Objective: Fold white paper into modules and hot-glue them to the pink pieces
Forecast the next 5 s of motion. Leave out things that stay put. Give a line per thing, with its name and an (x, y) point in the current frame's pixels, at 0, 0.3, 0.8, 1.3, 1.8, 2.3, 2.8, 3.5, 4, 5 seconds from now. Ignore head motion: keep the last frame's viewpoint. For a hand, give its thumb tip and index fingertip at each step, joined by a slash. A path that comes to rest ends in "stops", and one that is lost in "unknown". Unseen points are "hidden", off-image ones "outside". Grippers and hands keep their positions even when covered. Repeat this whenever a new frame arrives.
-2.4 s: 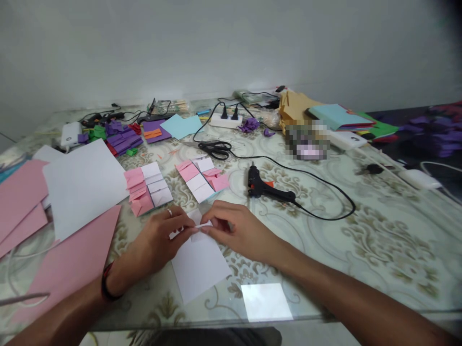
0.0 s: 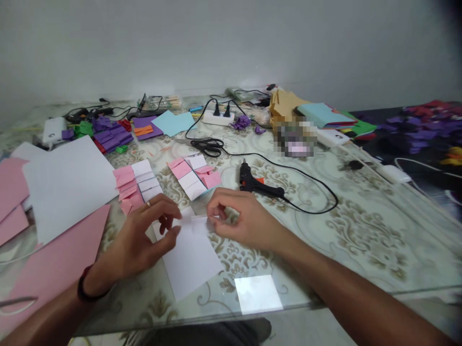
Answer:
small folded white paper module: (193, 222) (189, 228) (190, 235) (187, 226) (187, 227) (189, 224) (190, 228) (198, 224) (185, 211) (186, 211)
left hand: (176, 227)/(181, 226) (185, 230)/(193, 229) (183, 225)/(187, 227) (180, 215)/(183, 216) (179, 217)/(180, 216) (187, 222)/(187, 217) (182, 217)/(181, 213) (188, 231)/(206, 220) (179, 219)/(184, 203) (181, 221)/(186, 200)
right hand: (214, 221)/(214, 224) (201, 226)/(201, 229) (196, 238)/(189, 226) (198, 232)/(191, 222) (200, 229)/(189, 223) (203, 218)/(196, 218) (196, 230)/(193, 221) (202, 214)/(198, 211) (257, 181)/(252, 173) (223, 208)/(226, 204)

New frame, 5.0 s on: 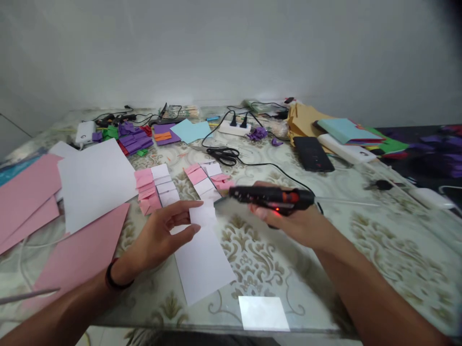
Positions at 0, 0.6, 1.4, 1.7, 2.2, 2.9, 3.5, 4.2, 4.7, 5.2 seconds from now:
small folded white paper module: (203, 215) (204, 215) (203, 215) (202, 214) (199, 211) (194, 206) (197, 208) (196, 208) (198, 211) (210, 228)
black hot glue gun: (273, 198) (242, 221) (244, 220) (246, 218) (249, 213) (254, 207) (252, 206) (253, 200) (265, 182) (257, 191)
left hand: (199, 225)/(203, 204) (200, 230)/(206, 207) (198, 229)/(205, 207) (198, 228)/(203, 205) (195, 223)/(199, 201) (192, 219)/(194, 196) (193, 220)/(198, 200) (190, 221)/(194, 199) (194, 223)/(199, 201) (202, 236)/(211, 214)
right hand: (242, 216)/(244, 213) (225, 228)/(245, 231) (227, 227)/(241, 231) (229, 224)/(243, 229) (230, 220)/(244, 225) (233, 213)/(250, 220) (230, 213)/(246, 218) (236, 212)/(245, 220) (255, 192)/(262, 189) (227, 208)/(227, 222)

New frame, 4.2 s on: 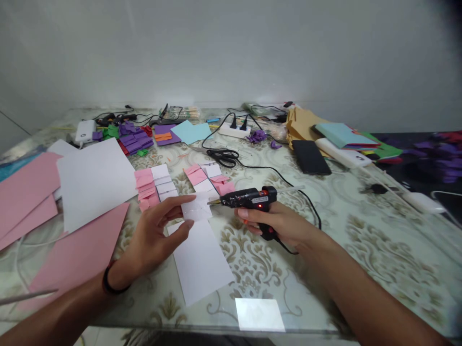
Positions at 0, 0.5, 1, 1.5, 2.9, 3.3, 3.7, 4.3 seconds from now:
small folded white paper module: (196, 209) (198, 211) (210, 228) (211, 232) (204, 235) stops
black hot glue gun: (253, 201) (264, 184) (256, 193) stops
left hand: (190, 221)/(194, 200) (195, 223)/(199, 202) (201, 236)/(211, 215) (205, 240)/(211, 238) (201, 234)/(201, 241) (199, 235)/(198, 242) (200, 235)/(201, 248) (204, 235)/(207, 241)
right hand: (235, 213)/(245, 221) (254, 194)/(261, 190) (227, 209)/(226, 223) (214, 228)/(219, 228) (213, 236)/(215, 238) (213, 237)/(215, 240) (211, 239)/(210, 243) (216, 239)/(214, 240)

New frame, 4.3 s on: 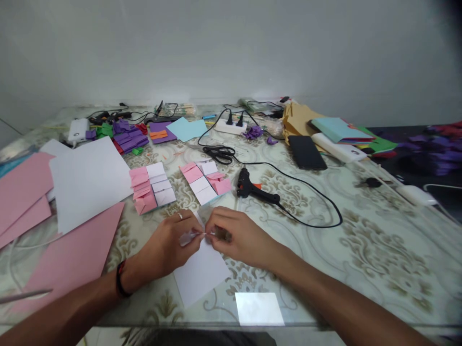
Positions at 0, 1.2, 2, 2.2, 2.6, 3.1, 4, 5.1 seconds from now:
small folded white paper module: (204, 235) (206, 241) (205, 234) (206, 240) (208, 239) (204, 229) (201, 232) (132, 186)
left hand: (200, 233)/(203, 239) (193, 240)/(200, 245) (190, 232)/(192, 238) (195, 237)/(198, 241) (198, 237)/(200, 243) (193, 226)/(196, 231) (198, 230)/(201, 236) (134, 184)/(133, 187)
right hand: (212, 236)/(210, 238) (217, 241)/(216, 245) (225, 227)/(224, 228) (215, 236)/(214, 239) (217, 240)/(215, 244) (215, 228)/(214, 232) (210, 233)/(212, 236) (203, 244)/(192, 245)

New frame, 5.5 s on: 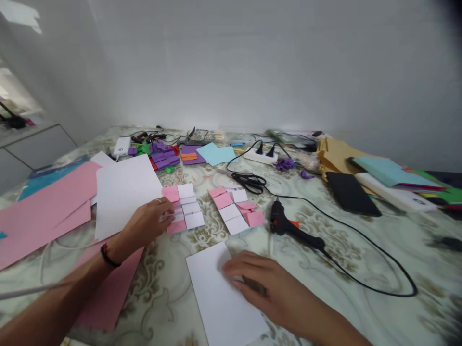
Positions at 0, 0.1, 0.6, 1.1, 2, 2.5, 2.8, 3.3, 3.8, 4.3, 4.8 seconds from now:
small folded white paper module: (172, 212) (172, 211) (175, 212) (182, 222) (192, 253) (185, 224) (184, 224) (172, 214) (175, 222) (172, 222) (171, 218)
pink and white folded paper panel: (183, 208) (183, 208) (183, 208) (190, 219) (203, 253) stops
white rectangular paper sheet: (222, 296) (222, 296) (226, 303) (227, 318) (273, 328) (273, 321) stops
left hand: (171, 214)/(173, 215) (172, 215)/(174, 216) (173, 210)/(173, 213) (179, 220)/(179, 223) (190, 248)/(189, 252) (182, 220)/(177, 225) (181, 221)/(176, 226) (171, 212)/(174, 211) (178, 217)/(177, 220) (176, 218)/(176, 219) (174, 211)/(174, 217)
right hand: (233, 281)/(222, 279) (231, 283)/(222, 284) (230, 292)/(219, 283) (234, 305)/(221, 298) (243, 285)/(235, 287) (290, 223)/(286, 218) (286, 227)/(287, 217) (289, 234)/(294, 224) stops

